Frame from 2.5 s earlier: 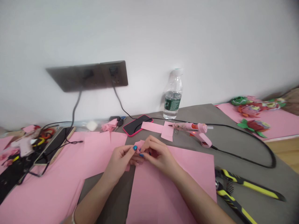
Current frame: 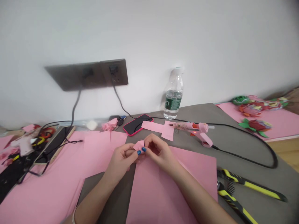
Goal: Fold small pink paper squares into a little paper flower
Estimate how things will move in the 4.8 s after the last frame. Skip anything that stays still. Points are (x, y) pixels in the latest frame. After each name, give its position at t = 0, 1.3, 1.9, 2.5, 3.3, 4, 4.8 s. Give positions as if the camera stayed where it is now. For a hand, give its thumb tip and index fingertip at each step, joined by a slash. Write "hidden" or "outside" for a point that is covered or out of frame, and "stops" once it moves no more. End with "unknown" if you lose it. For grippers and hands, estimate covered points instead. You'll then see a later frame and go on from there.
left hand: (142, 149)/(141, 151) (147, 153)/(151, 165) (145, 152)/(147, 163) (143, 155)/(144, 161) (143, 153)/(143, 164) (141, 151)/(143, 160) (142, 151)/(144, 158)
right hand: (144, 147)/(147, 149) (144, 144)/(149, 153) (143, 148)/(139, 150) (140, 149)/(140, 152) (145, 152)/(139, 151) (148, 149)/(145, 149) (144, 147)/(142, 152)

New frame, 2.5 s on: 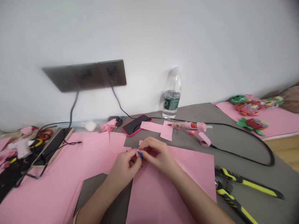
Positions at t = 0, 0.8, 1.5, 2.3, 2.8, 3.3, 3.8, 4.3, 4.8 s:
left hand: (142, 155)/(143, 162) (142, 154)/(142, 164) (140, 152)/(143, 160) (141, 152)/(143, 158) (141, 151)/(144, 154) (139, 152)/(145, 154) (138, 151)/(143, 155) (139, 148)/(142, 154) (140, 152)/(140, 164)
right hand: (139, 149)/(139, 153) (144, 153)/(138, 152) (147, 150)/(144, 149) (143, 147)/(141, 153) (142, 148)/(138, 151) (144, 149)/(139, 153) (143, 150)/(140, 157) (149, 145)/(146, 151) (141, 148)/(141, 154)

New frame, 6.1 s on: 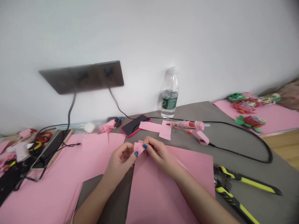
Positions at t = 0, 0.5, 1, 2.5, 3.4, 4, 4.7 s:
left hand: (138, 151)/(135, 155) (139, 149)/(130, 157) (139, 149)/(137, 158) (137, 150)/(136, 147) (136, 152)/(139, 153) stops
right hand: (144, 143)/(147, 152) (141, 148)/(144, 155) (143, 145)/(146, 154) (140, 147)/(142, 151) (142, 147)/(143, 150) (143, 145)/(143, 146) (141, 148)/(141, 146)

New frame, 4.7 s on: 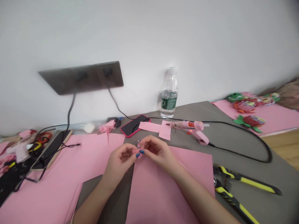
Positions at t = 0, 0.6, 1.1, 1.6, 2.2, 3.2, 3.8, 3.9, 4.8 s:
left hand: (139, 152)/(137, 152) (136, 148)/(137, 148) (137, 149)/(133, 150) (138, 149)/(141, 151) (138, 149)/(140, 149) (138, 152)/(132, 146) (134, 148)/(130, 147) (135, 148)/(130, 146) (137, 152)/(137, 153)
right hand: (141, 149)/(140, 146) (142, 147)/(140, 147) (143, 144)/(144, 145) (142, 148)/(140, 152) (139, 149)/(138, 154) (143, 145)/(145, 148) (141, 146)/(144, 149) (142, 146)/(144, 149) (144, 148)/(145, 151)

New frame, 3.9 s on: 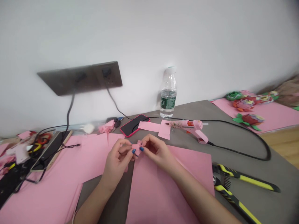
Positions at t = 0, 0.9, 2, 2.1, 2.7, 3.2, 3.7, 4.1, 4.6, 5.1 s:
left hand: (135, 148)/(130, 146) (137, 152)/(137, 153) (137, 149)/(135, 148) (137, 150)/(135, 148) (138, 149)/(137, 151) (138, 149)/(135, 151) (138, 149)/(138, 148) (137, 149)/(136, 152) (139, 151)/(135, 157) (139, 151)/(135, 160)

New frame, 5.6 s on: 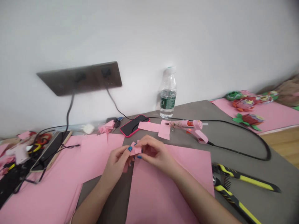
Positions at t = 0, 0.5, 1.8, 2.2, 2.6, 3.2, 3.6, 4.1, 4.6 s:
small folded pink paper: (135, 149) (136, 148) (138, 154) (137, 153) (135, 152) (134, 159) (138, 154) (139, 149) (139, 147)
left hand: (134, 146)/(136, 156) (134, 148)/(138, 155) (138, 153)/(138, 161) (139, 152)/(137, 160) (139, 152)/(136, 161) (138, 153)/(133, 167) (140, 156)/(140, 153) (138, 155)/(139, 152) (133, 150)/(134, 151)
right hand: (138, 153)/(135, 148) (139, 148)/(139, 148) (142, 148)/(142, 153) (142, 148)/(140, 148) (139, 149)/(140, 155) (137, 158)/(143, 163) (140, 149)/(147, 157) (141, 146)/(148, 155) (140, 147)/(145, 155)

